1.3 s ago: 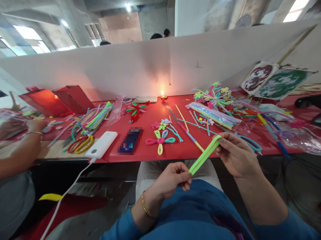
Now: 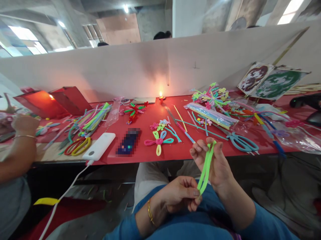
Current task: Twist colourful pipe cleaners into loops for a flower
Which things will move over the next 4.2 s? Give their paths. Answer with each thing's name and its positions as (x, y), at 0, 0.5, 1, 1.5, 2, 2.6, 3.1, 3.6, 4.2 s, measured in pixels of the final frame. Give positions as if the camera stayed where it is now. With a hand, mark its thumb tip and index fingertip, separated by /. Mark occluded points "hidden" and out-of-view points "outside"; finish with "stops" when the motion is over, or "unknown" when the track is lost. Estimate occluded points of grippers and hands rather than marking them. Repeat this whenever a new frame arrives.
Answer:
neon green pipe cleaners: (206, 167) (207, 177) (203, 173) (200, 174) (199, 175) (200, 178) (187, 151) (191, 155) (199, 150)
left hand: (200, 191)/(196, 192) (202, 195)/(198, 193) (190, 156)/(194, 156) (196, 160)/(198, 163) (199, 160)/(196, 162) (195, 157)/(192, 161) (189, 151)/(187, 156) (188, 154)/(188, 158) (187, 156)/(186, 161)
right hand: (220, 141)/(211, 143) (224, 140)/(217, 151) (202, 146)/(193, 138) (198, 151)/(188, 140) (196, 151)/(184, 142) (196, 150)/(183, 141) (189, 155)/(186, 158) (193, 155)/(191, 156) (195, 153)/(192, 154)

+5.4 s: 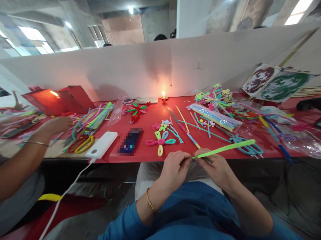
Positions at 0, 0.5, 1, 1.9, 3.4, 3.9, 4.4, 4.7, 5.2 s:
neon green pipe cleaners: (221, 150) (224, 159) (216, 148) (211, 149) (212, 155) (209, 158) (202, 154) (202, 158) (194, 157)
left hand: (191, 158)/(193, 162) (195, 166)/(194, 171) (192, 164)/(194, 164) (191, 167)/(193, 168) (188, 167)/(191, 173) (191, 166)/(188, 175) (190, 165)/(190, 172) (191, 164)/(190, 171) (195, 173)/(195, 182)
right hand: (195, 156)/(191, 159) (198, 163)/(195, 167) (197, 161)/(195, 165) (195, 163)/(195, 168) (193, 165)/(191, 169) (192, 167)/(191, 173) (198, 159)/(195, 160) (196, 159)/(195, 165) (189, 162)/(190, 167)

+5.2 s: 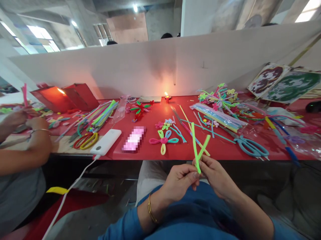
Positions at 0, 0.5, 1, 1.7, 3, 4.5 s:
neon green pipe cleaners: (198, 157) (197, 150) (200, 152) (200, 153) (199, 168) (197, 155)
left hand: (200, 172)/(199, 181) (195, 169)/(197, 178) (197, 171)/(196, 175) (195, 166)/(193, 172) (198, 172)/(195, 178) (190, 169)/(194, 171)

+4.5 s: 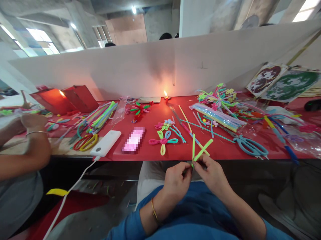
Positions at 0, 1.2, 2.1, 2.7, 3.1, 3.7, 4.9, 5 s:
neon green pipe cleaners: (197, 155) (205, 158) (200, 157) (198, 156) (199, 155) (194, 156) (196, 158) (196, 159)
left hand: (190, 169)/(194, 171) (191, 167)/(191, 176) (197, 166)/(196, 172) (195, 168)/(196, 177) (197, 166)/(194, 172) (194, 166)/(194, 173) (190, 164)/(192, 170) (191, 164)/(192, 170)
right hand: (194, 161)/(194, 164) (202, 159)/(206, 159) (197, 162)/(196, 162) (195, 164)/(193, 167) (195, 163)/(192, 163) (193, 165)/(192, 166) (196, 160)/(194, 165) (196, 160)/(195, 165)

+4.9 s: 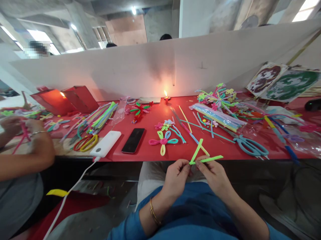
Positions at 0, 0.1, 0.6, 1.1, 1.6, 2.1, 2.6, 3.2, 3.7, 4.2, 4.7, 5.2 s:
neon green pipe cleaners: (196, 159) (196, 159) (195, 164) (196, 159) (198, 162) (198, 158) (198, 159) (199, 159) (205, 156) (205, 159) (198, 158) (200, 157)
left hand: (190, 164)/(192, 170) (191, 165)/(192, 171) (197, 168)/(196, 174) (190, 163)/(192, 172) (197, 168)/(195, 177) (193, 165)/(192, 172) (197, 168)/(193, 176) (197, 169)/(195, 176) (194, 168)/(196, 176) (201, 182)/(198, 195) (194, 160)/(194, 165) (196, 164)/(193, 167)
right hand: (196, 160)/(194, 165) (196, 160)/(195, 166) (195, 162)/(192, 162) (195, 164)/(191, 166) (197, 164)/(193, 166) (197, 162)/(195, 168) (196, 163)/(191, 164) (196, 162)/(195, 165) (207, 155)/(206, 154) (206, 155)/(206, 155) (197, 161)/(196, 164) (198, 161)/(193, 157)

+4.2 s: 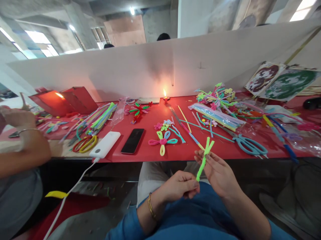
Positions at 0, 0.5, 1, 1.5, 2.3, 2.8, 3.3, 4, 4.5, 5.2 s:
neon green pipe cleaners: (204, 159) (197, 158) (199, 157) (197, 159) (197, 161) (197, 159) (197, 159) (196, 163) (196, 161) (192, 162)
left hand: (201, 182)/(197, 195) (193, 160)/(194, 165) (196, 164)/(192, 168) (195, 165)/(192, 169) (198, 169)/(195, 172) (197, 167)/(196, 171) (197, 166)/(197, 169) (196, 167)/(195, 174) (195, 166)/(193, 170) (194, 168)/(193, 174)
right hand: (206, 155)/(206, 155) (197, 161)/(195, 164) (197, 161)/(193, 158) (197, 163)/(195, 164) (196, 161)/(197, 162) (196, 161)/(198, 156) (195, 162)/(196, 159) (196, 164)/(193, 162) (195, 163)/(191, 162) (193, 167)/(190, 166)

